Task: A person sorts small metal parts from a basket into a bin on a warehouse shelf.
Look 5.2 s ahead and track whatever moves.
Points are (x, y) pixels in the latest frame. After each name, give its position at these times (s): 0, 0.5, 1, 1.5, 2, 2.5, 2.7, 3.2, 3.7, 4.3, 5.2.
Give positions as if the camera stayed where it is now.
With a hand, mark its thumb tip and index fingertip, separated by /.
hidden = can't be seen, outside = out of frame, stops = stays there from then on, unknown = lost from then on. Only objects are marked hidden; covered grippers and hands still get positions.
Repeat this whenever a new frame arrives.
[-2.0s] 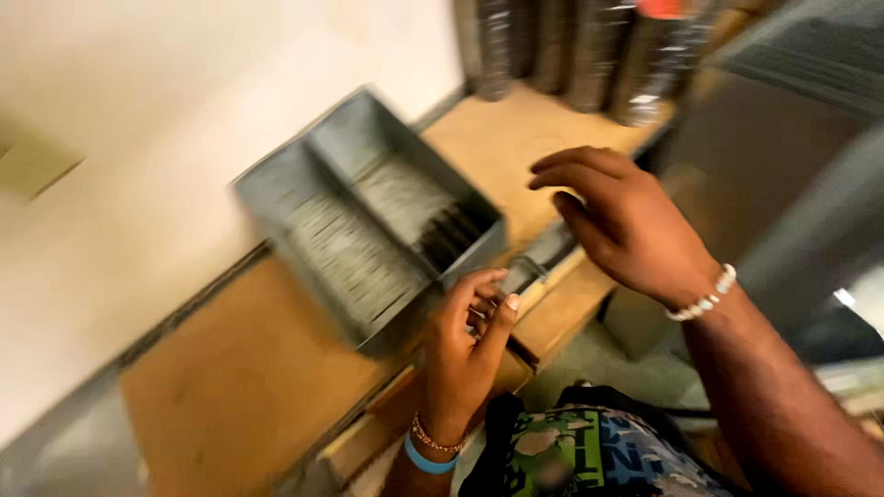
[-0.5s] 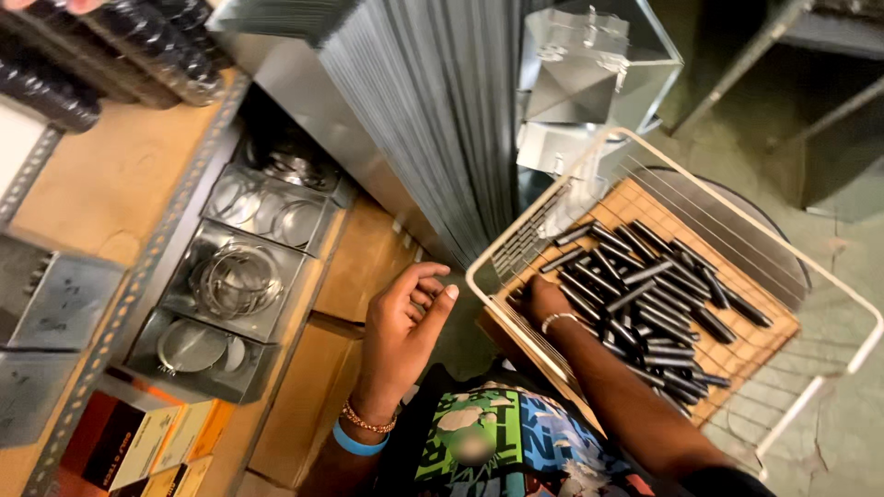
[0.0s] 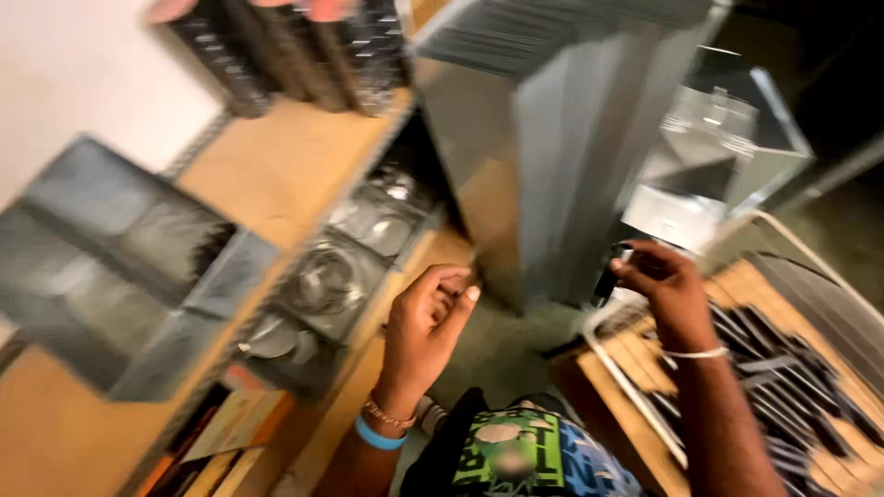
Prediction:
black threaded metal pipe: (609, 276) (287, 237) (216, 252) (253, 261) hidden hidden hidden hidden hidden hidden hidden
black threaded metal pipe: hidden hidden hidden hidden hidden hidden hidden (601, 346) (633, 290) (311, 215) hidden
left hand: (472, 293)/(467, 277) (202, 325)/(221, 316) (102, 361)/(116, 353) (124, 344)/(136, 336) (246, 299)/(260, 287) (470, 299)/(475, 295) (553, 314)/(552, 308) (613, 359)/(604, 351) (506, 324)/(505, 317) (299, 325)/(307, 319) (209, 308)/(222, 305)
right hand: (612, 269)/(621, 246) (280, 224)/(272, 189) (197, 250)/(197, 245) (256, 250)/(259, 252) (335, 194)/(274, 187) (735, 306)/(719, 271) (695, 361)/(691, 353) (602, 353)/(604, 349) (630, 289)/(632, 274) (310, 221)/(282, 173) (230, 208)/(233, 217)

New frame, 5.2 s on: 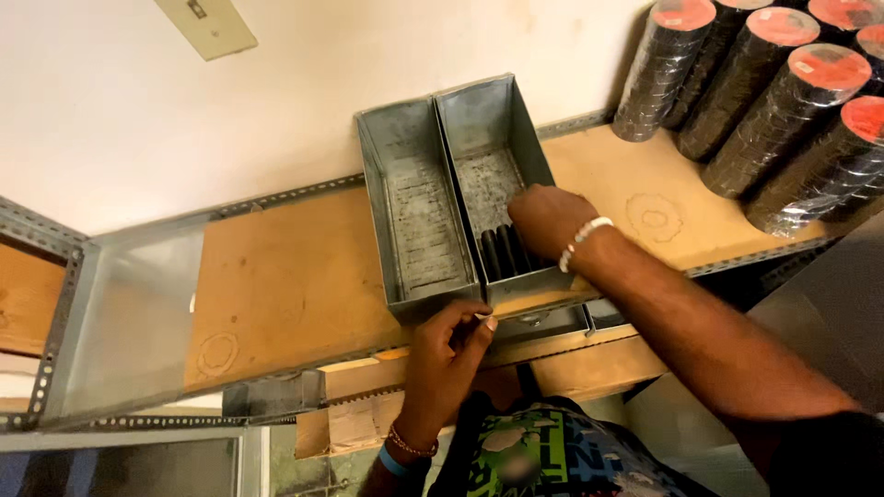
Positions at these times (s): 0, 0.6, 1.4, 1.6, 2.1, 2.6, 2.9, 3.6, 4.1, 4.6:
black threaded metal pipe: hidden hidden outside outside outside outside outside (622, 244) (528, 228) hidden
left hand: (493, 320)/(496, 317) (609, 385)/(608, 378) outside outside outside outside (679, 471)/(679, 458) (520, 366)/(523, 351) (497, 331)/(496, 321) (515, 353)/(515, 339)
right hand: (542, 222)/(533, 226) outside outside outside outside outside outside (611, 222)/(623, 187) (522, 231)/(535, 219) (553, 223)/(540, 194)

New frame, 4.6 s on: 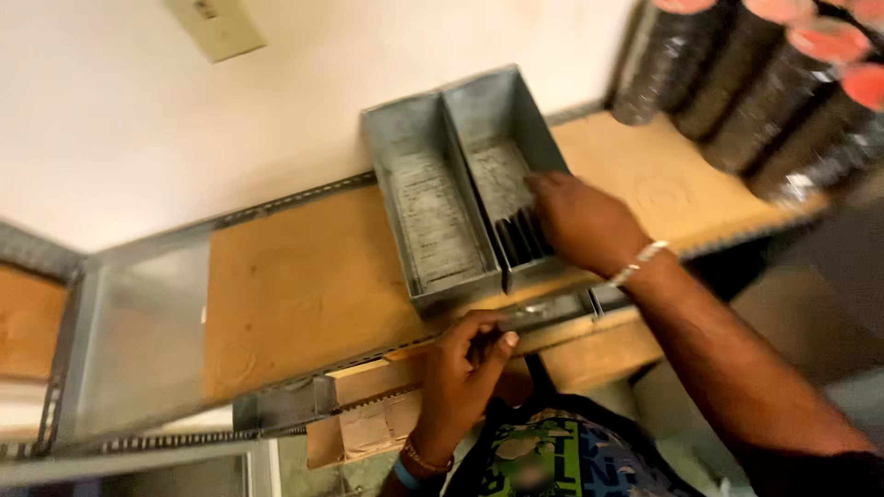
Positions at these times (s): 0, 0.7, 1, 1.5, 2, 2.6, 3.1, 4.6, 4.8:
black threaded metal pipe: hidden hidden hidden hidden outside (769, 422) (463, 220) hidden hidden
left hand: (513, 335)/(512, 323) (759, 496)/(763, 482) outside outside outside (632, 435)/(632, 423) (515, 372)/(514, 358) outside outside
right hand: (544, 208)/(529, 182) outside outside outside outside (786, 440)/(817, 409) (456, 228)/(441, 195) outside outside

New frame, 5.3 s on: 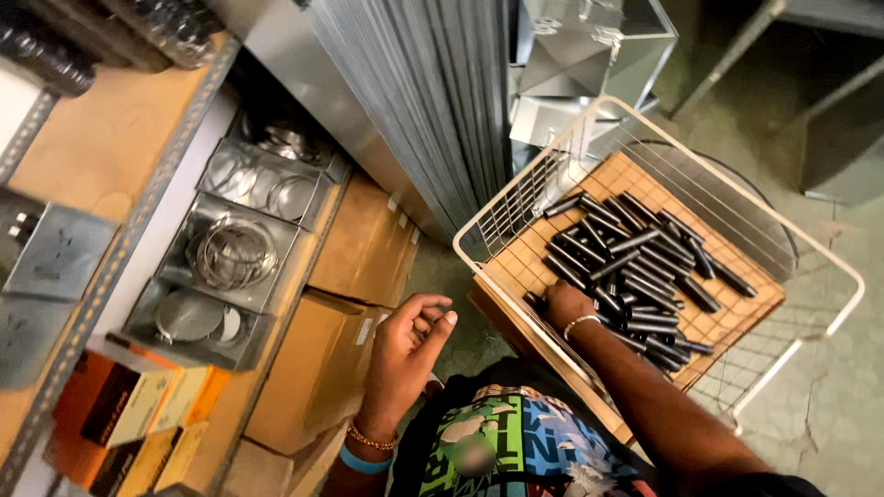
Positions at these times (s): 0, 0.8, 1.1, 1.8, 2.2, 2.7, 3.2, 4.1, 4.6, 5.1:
black threaded metal pipe: (540, 305) (349, 219) (32, 252) hidden hidden hidden hidden hidden hidden (28, 314)
black threaded metal pipe: hidden hidden hidden hidden hidden hidden hidden (566, 256) (435, 180) (98, 201)
left hand: (451, 317)/(454, 308) (272, 319)/(275, 309) (173, 357)/(173, 345) (70, 393)/(83, 382) (95, 378)/(105, 368) (233, 290)/(233, 274) (402, 267)/(406, 259) (413, 283)/(417, 275) (281, 296)/(284, 288) (158, 354)/(161, 342)
right hand: (552, 309)/(551, 302) (379, 227)/(377, 177) (97, 253)/(60, 194) (40, 323)/(36, 311) outside (285, 200)/(271, 191) (581, 269)/(589, 256) (544, 260)/(563, 242) (431, 196)/(434, 168) (62, 206)/(22, 158)

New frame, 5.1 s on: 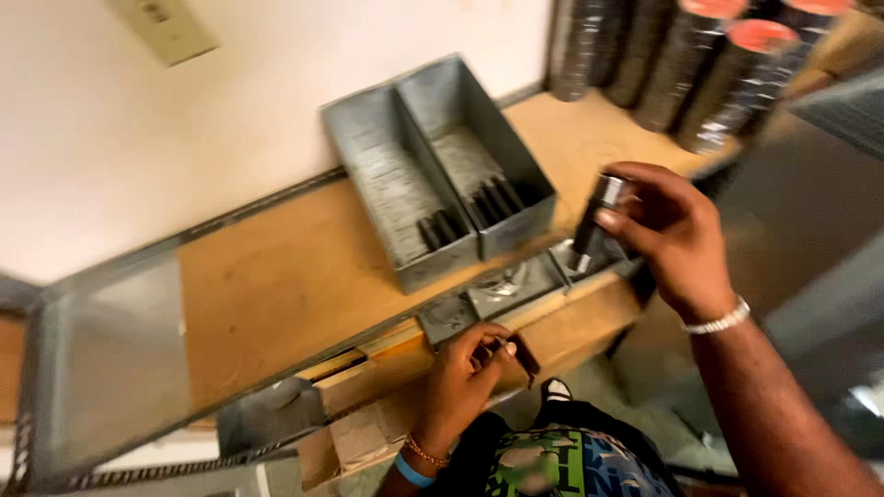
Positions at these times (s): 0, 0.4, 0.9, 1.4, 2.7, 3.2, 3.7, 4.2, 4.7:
black threaded metal pipe: (595, 222) (398, 211) hidden hidden hidden hidden (444, 234) stops
black threaded metal pipe: hidden hidden hidden hidden hidden outside (820, 372) (577, 195) (475, 192)
left hand: (510, 348)/(512, 338) (473, 323)/(471, 318) (463, 328)/(462, 321) (564, 351)/(568, 343) outside outside (623, 426)/(619, 419) (551, 365)/(547, 358) (526, 347)/(519, 340)
right hand: (598, 221)/(609, 172) (387, 204)/(383, 196) (401, 225)/(400, 216) (613, 232)/(603, 226) outside outside (827, 387)/(826, 369) (572, 200)/(567, 150) (478, 196)/(475, 188)

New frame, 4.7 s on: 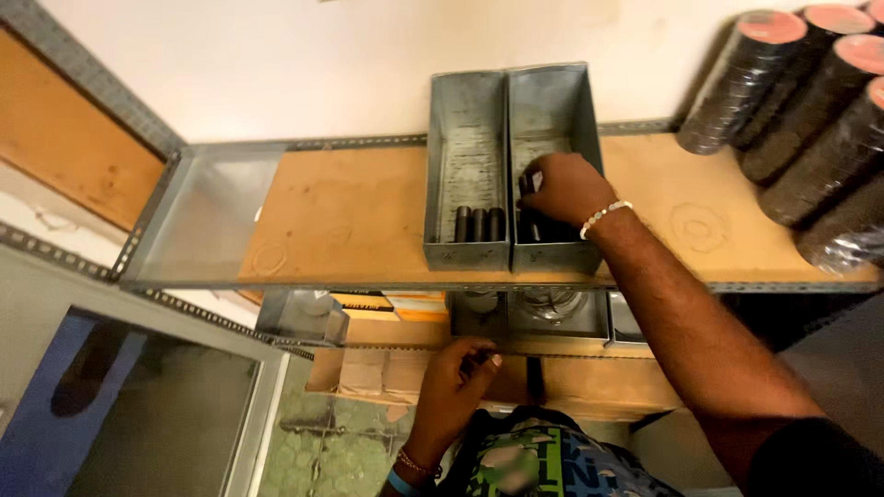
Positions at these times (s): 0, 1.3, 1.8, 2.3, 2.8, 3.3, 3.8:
black threaded metal pipe: hidden hidden hidden outside outside (654, 270) (544, 189)
left hand: (497, 360)/(497, 351) (630, 486)/(640, 437) outside outside outside/(602, 492) (508, 393)/(513, 380) (493, 341)/(494, 332)
right hand: (526, 204)/(528, 196) outside outside outside outside (645, 268)/(685, 217) (548, 188)/(542, 184)

